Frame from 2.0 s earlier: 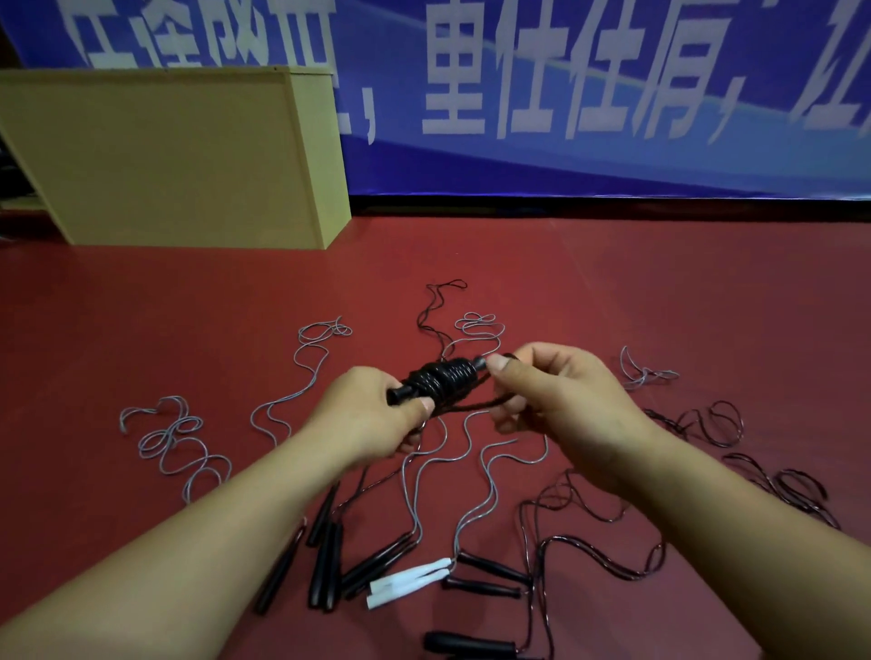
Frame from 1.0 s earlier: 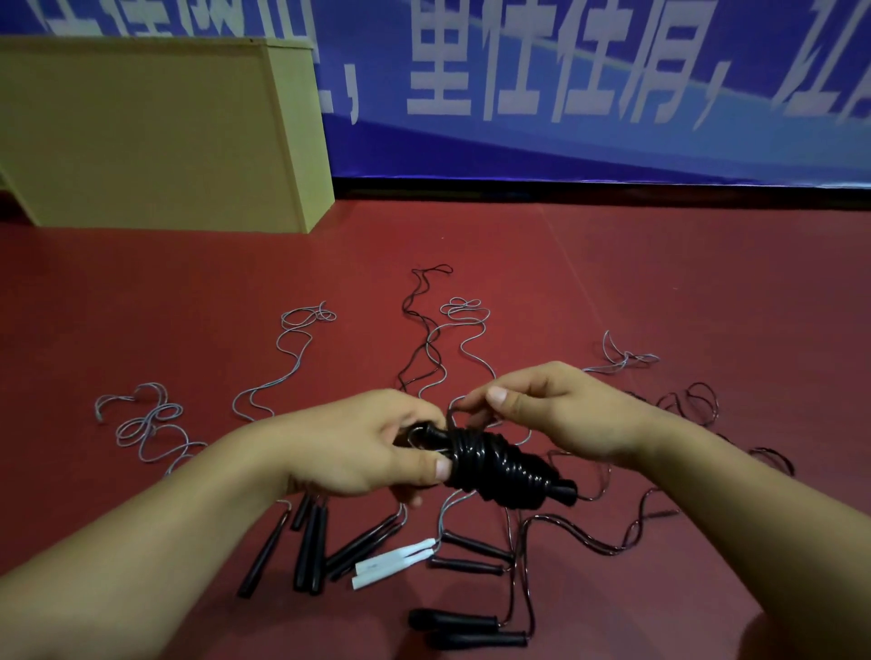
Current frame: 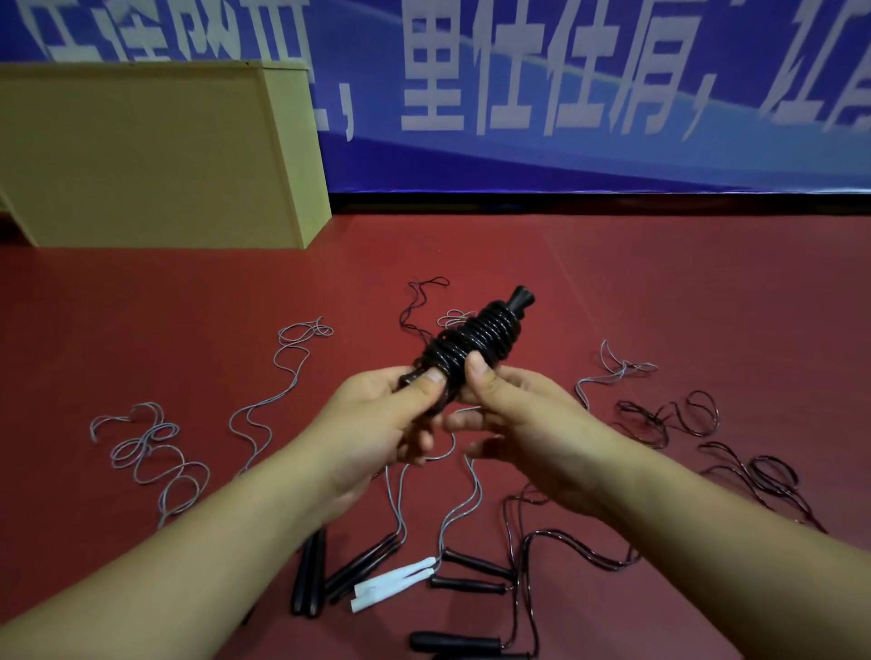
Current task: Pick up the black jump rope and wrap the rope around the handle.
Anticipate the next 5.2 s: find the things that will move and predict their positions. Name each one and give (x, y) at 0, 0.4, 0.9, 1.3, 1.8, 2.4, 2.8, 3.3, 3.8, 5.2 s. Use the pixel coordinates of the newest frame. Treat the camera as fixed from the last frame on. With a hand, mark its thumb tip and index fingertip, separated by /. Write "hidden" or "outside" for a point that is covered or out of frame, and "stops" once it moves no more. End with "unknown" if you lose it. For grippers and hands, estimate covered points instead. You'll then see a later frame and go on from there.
coiled black jump rope: (471, 347) (473, 369) (462, 451) (458, 405) (465, 422) (400, 390) (439, 396) (453, 377) (443, 349) (466, 345)
left hand: (443, 375)/(450, 398) (425, 353)/(426, 410) (456, 492)/(507, 369) (459, 435)/(448, 398) (485, 350)/(492, 406) (402, 335)/(422, 377) (443, 337)/(468, 389) (445, 336)/(452, 378) (437, 331)/(432, 382) (462, 340)/(449, 346)
right hand: (463, 360)/(429, 383) (466, 353)/(453, 385) (441, 414)/(456, 469) (489, 353)/(500, 410) (515, 322)/(496, 370) (464, 367)/(473, 350) (490, 351)/(503, 331) (522, 320)/(512, 323) (492, 355)/(486, 312) (496, 343)/(490, 330)

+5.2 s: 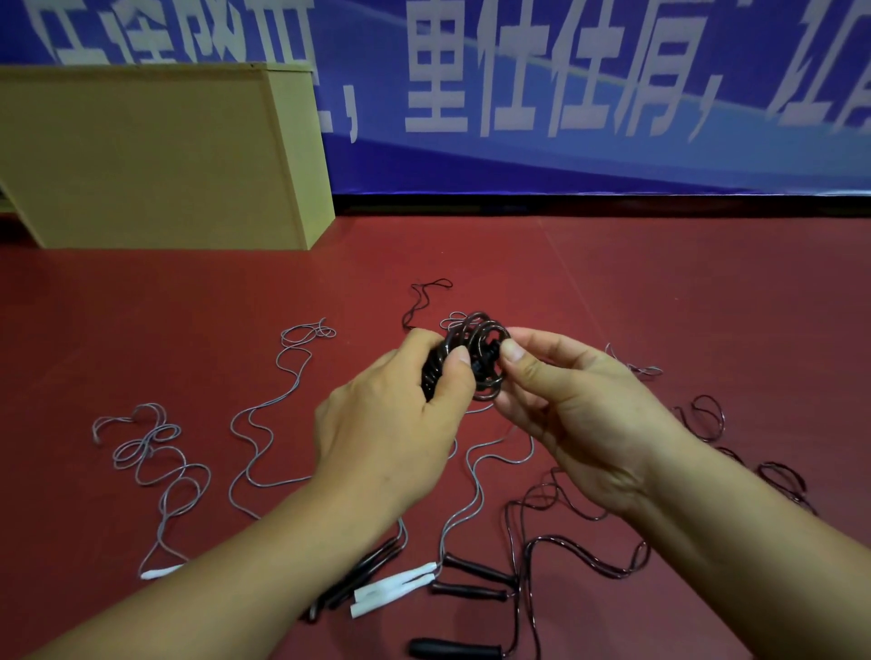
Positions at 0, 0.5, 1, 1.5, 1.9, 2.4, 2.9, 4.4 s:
coiled black jump rope: (465, 351) (461, 354) (458, 367) (461, 366) (453, 357) (456, 354) (437, 397) (465, 352)
left hand: (461, 346)/(448, 351) (464, 350)/(446, 370) (453, 363)/(436, 381) (449, 359)/(459, 353) (435, 345)/(449, 351) (446, 344)/(452, 343) (449, 323)/(462, 368) (477, 366)/(469, 314)
right hand: (496, 349)/(491, 335) (486, 357)/(483, 346) (476, 364)/(490, 356) (479, 362)/(493, 356) (480, 352)/(468, 365) (484, 347)/(471, 357) (503, 327)/(505, 327) (507, 323)/(505, 353)

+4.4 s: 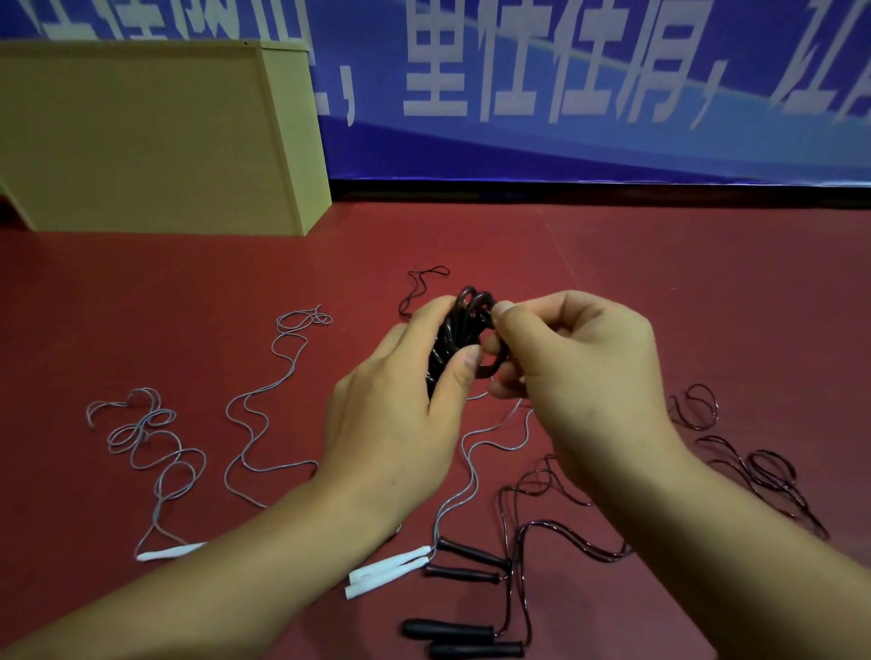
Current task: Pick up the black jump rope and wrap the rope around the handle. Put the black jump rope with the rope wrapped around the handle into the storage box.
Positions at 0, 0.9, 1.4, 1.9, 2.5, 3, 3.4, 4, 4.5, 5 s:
coiled black jump rope: (460, 333) (454, 340) (450, 353) (453, 365) (394, 375) (47, 556) outside outside outside hidden
left hand: (471, 348)/(465, 295) (462, 353)/(469, 303) (458, 371)/(466, 332) (470, 378)/(473, 348) (417, 374)/(421, 367) (36, 502)/(73, 511) outside outside outside (387, 524)/(367, 494)
right hand: (503, 304)/(500, 334) (496, 318)/(482, 319) (481, 320)/(502, 315) (490, 294)/(457, 341) (477, 284)/(453, 297) (138, 503)/(134, 489) outside outside outside (426, 492)/(440, 470)

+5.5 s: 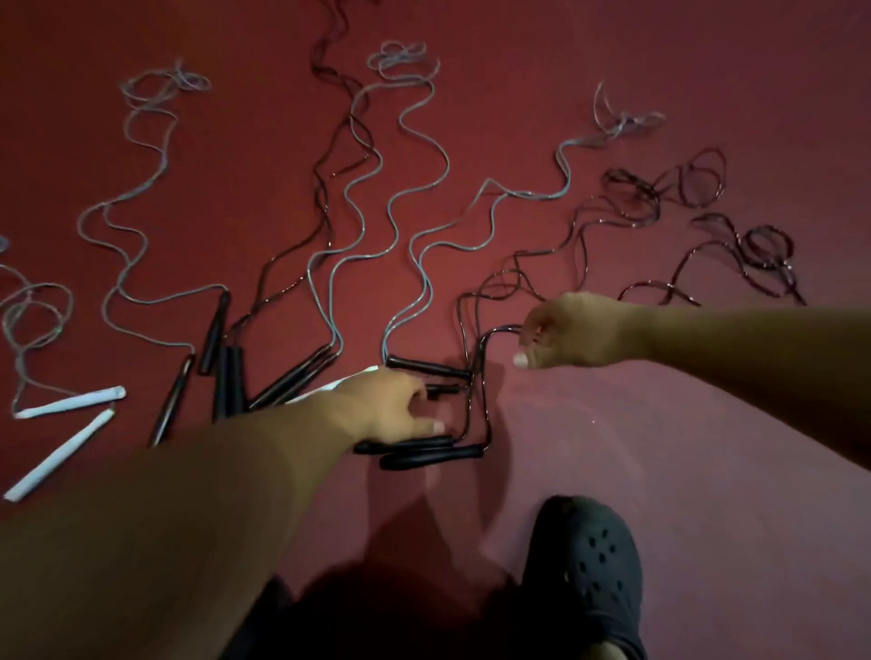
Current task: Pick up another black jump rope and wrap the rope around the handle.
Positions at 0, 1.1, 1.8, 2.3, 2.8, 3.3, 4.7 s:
black jump rope with thick handles: (419, 450) (439, 345) (304, 188) (139, 48) outside outside (365, 217)
left hand: (444, 430)/(423, 403) (431, 373)/(411, 379) (359, 239)/(357, 268) outside outside outside (176, 38)/(350, 293)
right hand: (509, 363)/(529, 355) (493, 288)/(545, 360) unknown

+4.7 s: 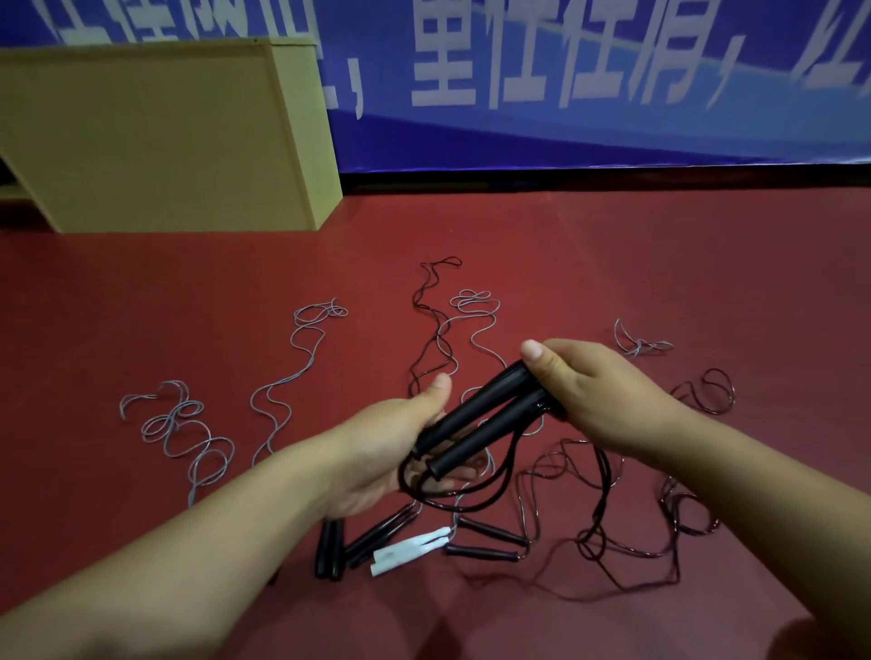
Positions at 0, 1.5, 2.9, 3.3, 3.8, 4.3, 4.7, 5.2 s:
black jump rope with thick handles: (483, 419) (402, 398) (429, 367) (446, 371) (423, 347) (385, 336) (449, 416) (517, 455)
left hand: (454, 377)/(486, 450) (398, 411)/(384, 434) (430, 384)/(424, 401) (453, 398)/(435, 412) (425, 367)/(425, 379) (389, 350)/(383, 369) (442, 432)/(415, 434) (501, 480)/(496, 476)
right hand: (521, 339)/(539, 391) (551, 436)/(581, 438) (528, 387)/(537, 407) (512, 395)/(528, 416) (517, 420)/(499, 412) (502, 419)/(513, 422) (493, 403)/(500, 413) (536, 354)/(562, 382)

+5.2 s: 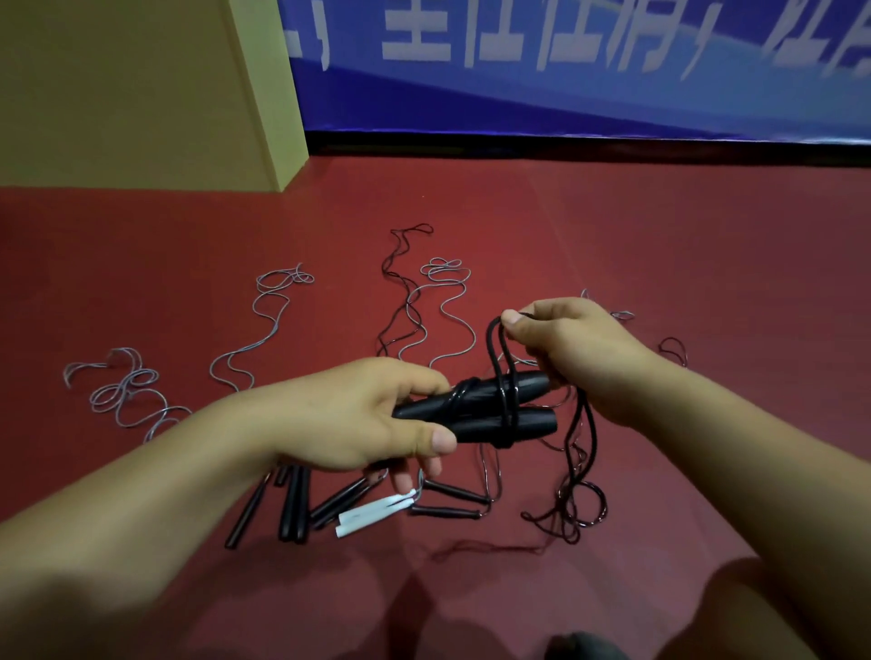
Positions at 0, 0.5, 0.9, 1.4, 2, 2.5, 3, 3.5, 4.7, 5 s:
black jump rope with thick handles: (474, 412) (434, 329) (384, 275) (373, 284) (424, 374) (489, 453) (502, 455) (398, 277) (397, 366) (453, 396)
left hand: (456, 436)/(451, 432) (430, 358)/(431, 363) (385, 292)/(397, 312) (374, 297)/(384, 314) (417, 399)/(397, 399) (481, 470)/(472, 468) (495, 472)/(484, 479) (398, 286)/(408, 305) (393, 380)/(374, 392) (443, 415)/(418, 418)
right hand: (497, 313)/(521, 341) (471, 347)/(485, 377) (459, 319)/(467, 349) (439, 357)/(443, 390) (465, 346)/(461, 382) (462, 366)/(486, 376) (459, 364)/(477, 380) (442, 351)/(439, 369) (467, 345)/(454, 367) (488, 321)/(473, 341)

